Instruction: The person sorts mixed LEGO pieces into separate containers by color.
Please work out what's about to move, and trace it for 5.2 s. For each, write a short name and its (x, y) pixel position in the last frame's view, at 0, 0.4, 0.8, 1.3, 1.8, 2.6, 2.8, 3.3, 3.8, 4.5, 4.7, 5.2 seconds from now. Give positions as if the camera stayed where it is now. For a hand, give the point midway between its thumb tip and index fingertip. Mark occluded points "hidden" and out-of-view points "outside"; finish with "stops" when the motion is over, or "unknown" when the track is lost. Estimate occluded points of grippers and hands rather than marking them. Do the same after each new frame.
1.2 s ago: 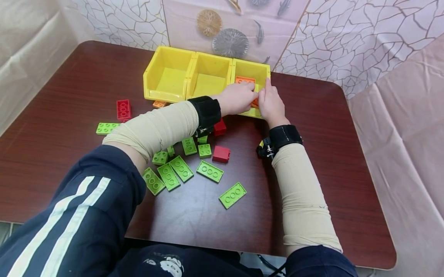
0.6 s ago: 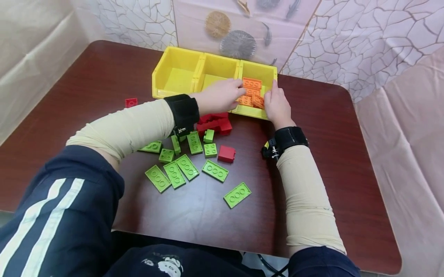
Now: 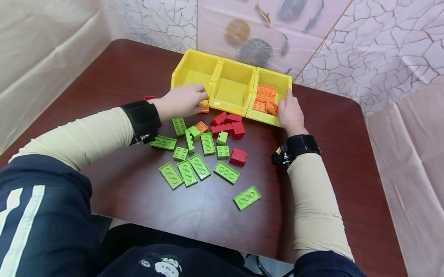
small orange brick: (205, 109) (203, 110) (201, 112) (213, 110) (257, 102) (267, 88) (268, 88) hidden hidden hidden hidden hidden
left hand: (209, 106) (203, 115) (201, 118) (213, 114) (256, 104) (267, 86) (268, 86) (266, 87) (242, 104) (205, 126) (207, 128) (210, 129)

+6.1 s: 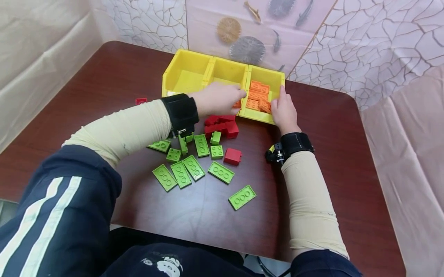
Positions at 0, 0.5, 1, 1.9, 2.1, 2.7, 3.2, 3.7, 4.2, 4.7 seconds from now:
small orange brick: (237, 104) (258, 92) (258, 94) hidden hidden hidden hidden hidden hidden hidden
small orange brick: (174, 104) (174, 104) (174, 104) (174, 104) (174, 104) (173, 105) (170, 107) (175, 107) (222, 106) (257, 103)
left hand: (243, 106) (261, 92) (260, 92) (209, 94) (185, 95) (171, 109) (171, 110) (178, 109) (223, 108) (258, 104)

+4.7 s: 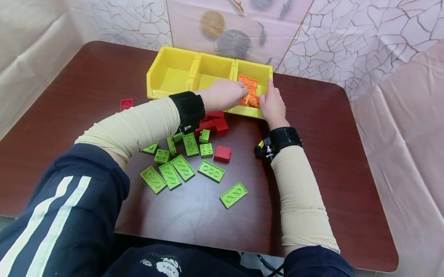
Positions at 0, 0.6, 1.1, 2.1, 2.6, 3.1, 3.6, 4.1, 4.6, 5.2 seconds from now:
small orange brick: (244, 99) (256, 89) (250, 88) hidden hidden hidden hidden hidden hidden hidden
long red brick: (127, 105) (127, 105) (127, 105) (127, 105) (126, 103) (134, 101) (171, 95) (213, 91) (218, 96) (219, 98)
left hand: (245, 99) (259, 86) (251, 87) (137, 102) (133, 107) (139, 103) (174, 98) (215, 91) (219, 94) (219, 101)

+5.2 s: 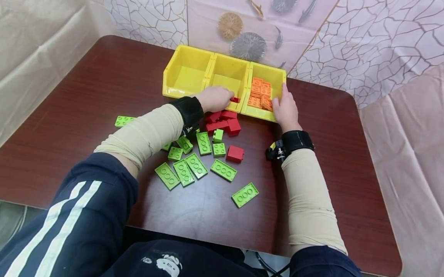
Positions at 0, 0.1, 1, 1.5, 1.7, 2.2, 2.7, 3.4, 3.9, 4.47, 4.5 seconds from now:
long red brick: (142, 126) (142, 126) (142, 126) (142, 126) (142, 126) (142, 129) (139, 126) (156, 121) (192, 102) (225, 92) (226, 92)
left hand: (233, 102) (234, 102) (198, 101) (167, 103) (161, 106) (154, 120) (152, 127) (168, 122) (202, 105) (233, 93) (234, 92)

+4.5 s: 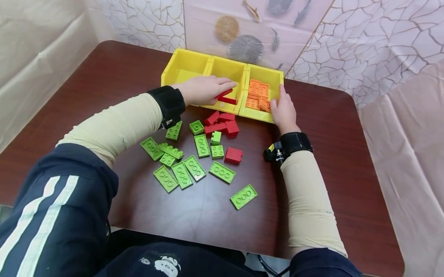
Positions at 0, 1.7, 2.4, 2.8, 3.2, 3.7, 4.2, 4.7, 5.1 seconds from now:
tall red block: (233, 155) (233, 155) (233, 155) (233, 155) (232, 156) (232, 144) (228, 106) (225, 89) (227, 84)
left hand: (231, 94) (180, 67) (175, 71) stops
right hand: (282, 91) (282, 92) (283, 91) (263, 110) (235, 155) (235, 145) (231, 107) (230, 89) (232, 83)

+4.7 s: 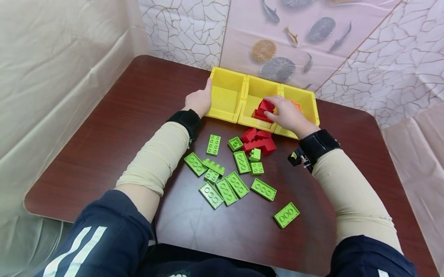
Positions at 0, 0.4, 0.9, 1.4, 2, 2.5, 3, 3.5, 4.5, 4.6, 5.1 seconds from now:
red square block: (268, 146) (268, 146) (268, 146) (268, 146) (268, 146) (268, 146) (268, 146) (271, 149) (278, 135) (275, 134) (270, 111)
right hand: (268, 107) (269, 101) (265, 104) (265, 107) (267, 109) (274, 121) (273, 141) (275, 149) (280, 134) (278, 132) (272, 112)

